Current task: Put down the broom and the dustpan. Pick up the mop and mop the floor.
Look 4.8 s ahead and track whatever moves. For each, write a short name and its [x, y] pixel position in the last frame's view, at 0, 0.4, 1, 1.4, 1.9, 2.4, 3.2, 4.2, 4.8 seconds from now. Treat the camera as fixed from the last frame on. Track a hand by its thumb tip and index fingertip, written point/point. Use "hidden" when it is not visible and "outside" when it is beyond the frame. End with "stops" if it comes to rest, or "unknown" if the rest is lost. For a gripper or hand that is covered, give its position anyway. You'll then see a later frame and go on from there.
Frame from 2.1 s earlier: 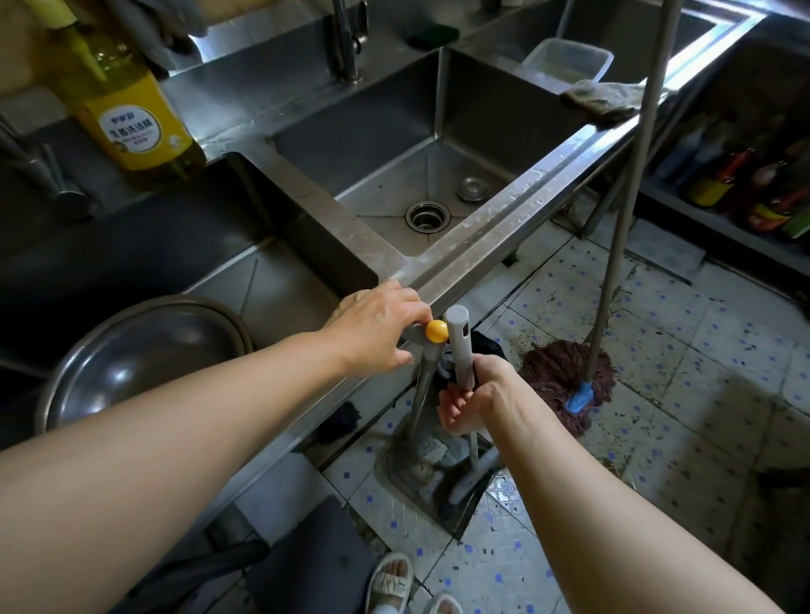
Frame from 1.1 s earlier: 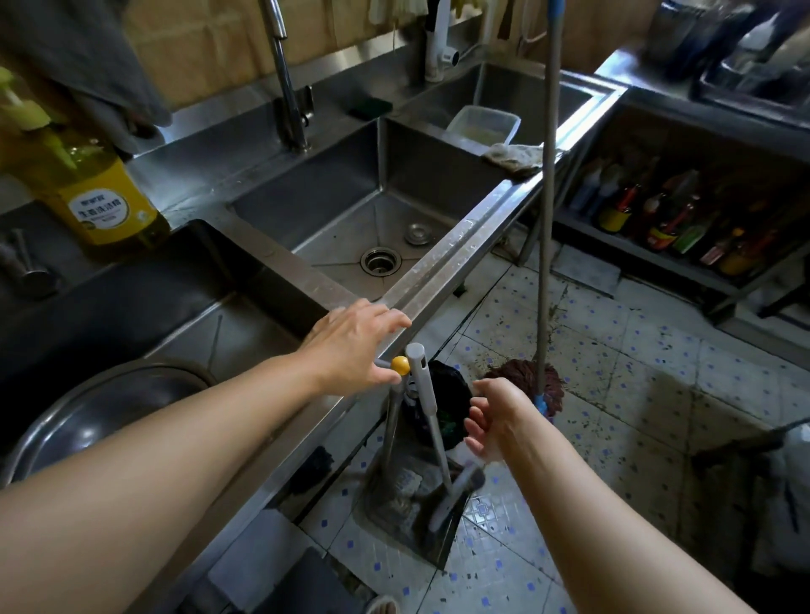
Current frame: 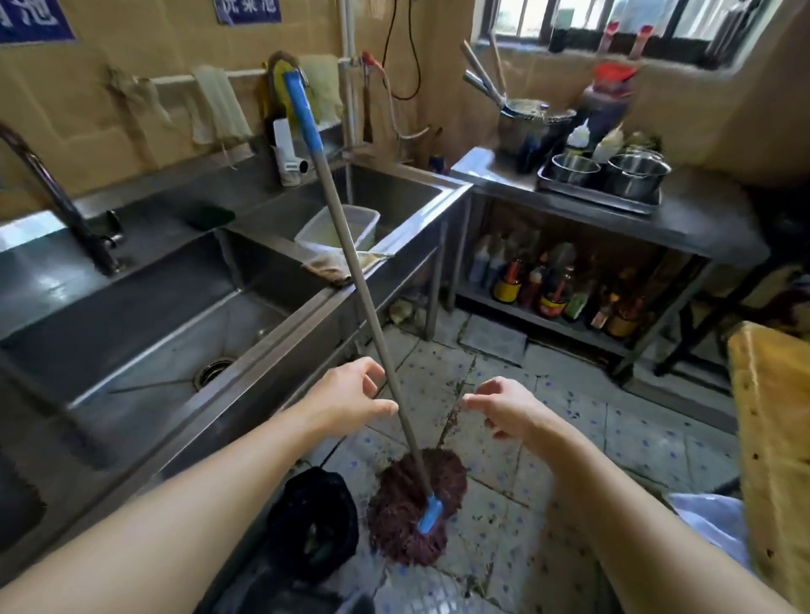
mop with maroon head and blue-tipped handle: [373, 323] [373, 323] [373, 323] [373, 323] [375, 319] [379, 332] [402, 330] [474, 393] outside
left hand: [399, 402]/[385, 374] [398, 346]/[382, 328] [370, 298]/[352, 292] [388, 288]/[366, 292] [389, 295]/[364, 305] [382, 310]/[361, 322] [392, 311]/[399, 307] [462, 367]/[469, 361] outside
right hand: [460, 389]/[469, 396] [436, 330]/[440, 332] [382, 269]/[383, 267] [385, 257]/[381, 259] [374, 259]/[359, 252] [360, 277]/[366, 267] [379, 266]/[382, 264] [541, 276]/[480, 312] unknown

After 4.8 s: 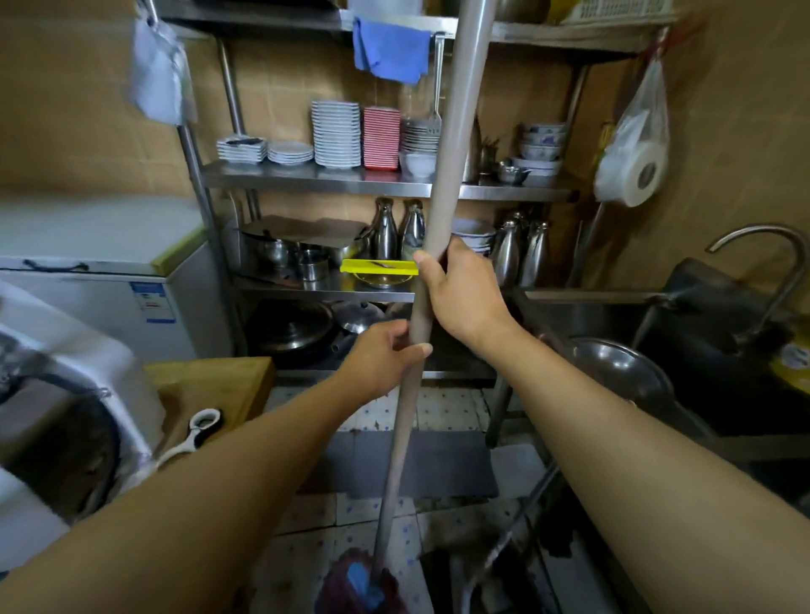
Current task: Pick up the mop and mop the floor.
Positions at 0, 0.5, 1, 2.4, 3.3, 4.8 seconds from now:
mop with maroon head and blue-tipped handle: [410, 386] [393, 270] [389, 244] [412, 431] [410, 466] hidden
left hand: [425, 344]/[421, 348] [404, 243]/[404, 243] [401, 230]/[398, 230] [420, 434]/[418, 426] [411, 473]/[404, 481] unknown
right hand: [415, 245]/[430, 256] [395, 172]/[404, 182] [392, 171]/[401, 176] [450, 397]/[444, 386] [430, 501]/[429, 498] unknown

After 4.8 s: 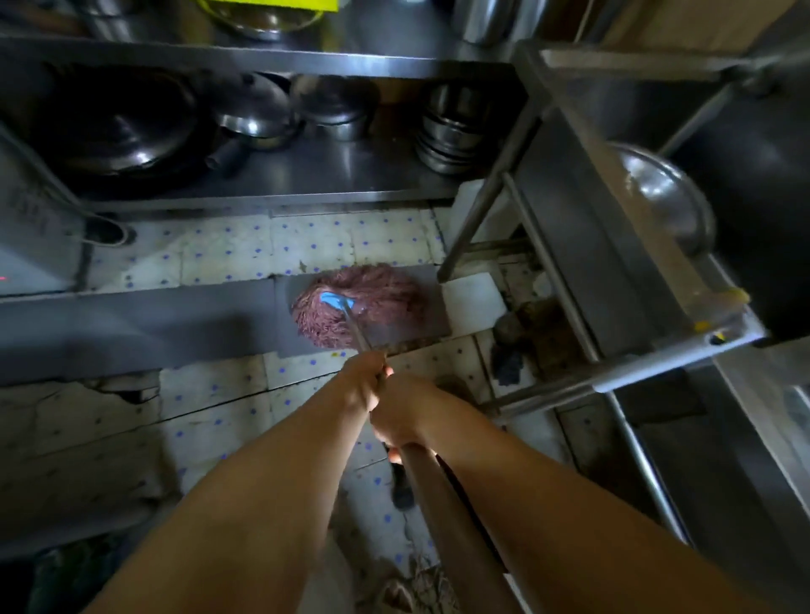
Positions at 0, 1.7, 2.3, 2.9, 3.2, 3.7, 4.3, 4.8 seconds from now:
mop with maroon head and blue-tipped handle: hidden [444, 338] [399, 302] [359, 270] [450, 267] [432, 217] [265, 208] [249, 233]

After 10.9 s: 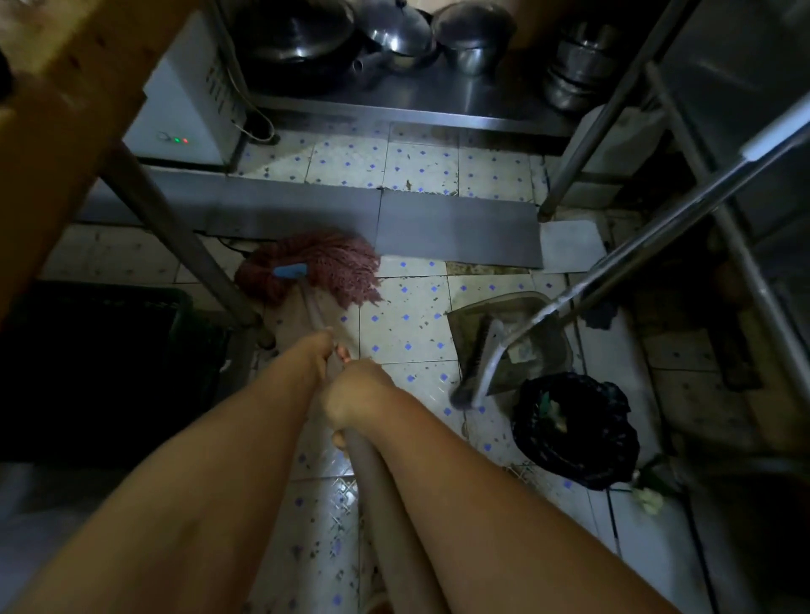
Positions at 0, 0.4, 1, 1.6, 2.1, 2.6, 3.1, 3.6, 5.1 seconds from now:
mop with maroon head and blue-tipped handle: hidden hidden [573, 564] [462, 309] [372, 261] [372, 205] [389, 122] [328, 11] outside

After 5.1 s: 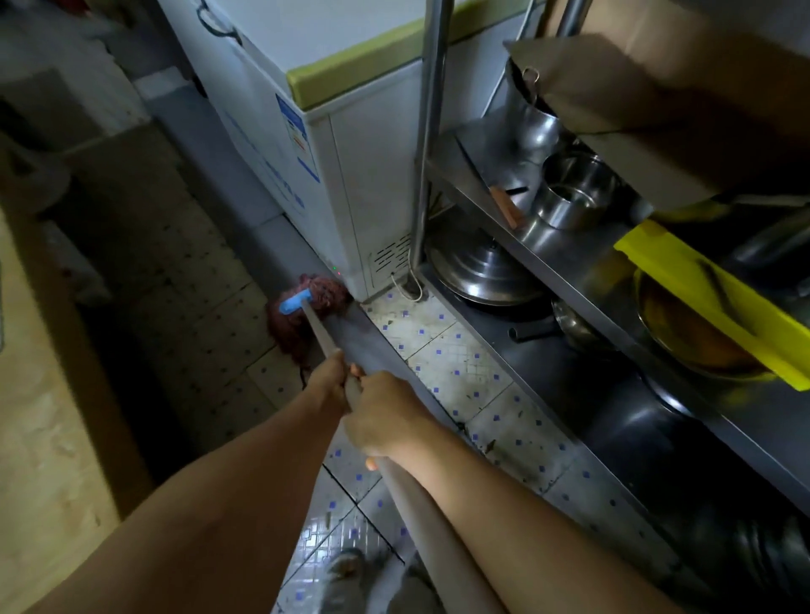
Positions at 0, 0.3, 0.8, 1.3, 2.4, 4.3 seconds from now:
mop with maroon head and blue-tipped handle: [332, 352] [359, 375] [367, 373] [454, 392] [302, 502] hidden
left hand: [348, 353]/[350, 361] [373, 379]/[382, 383] [378, 375]/[389, 384] [464, 402]/[472, 407] [315, 496]/[337, 501] unknown
right hand: [350, 410]/[350, 391] [379, 418]/[380, 404] [391, 430]/[391, 417] [510, 456]/[505, 451] [348, 562]/[344, 517] unknown

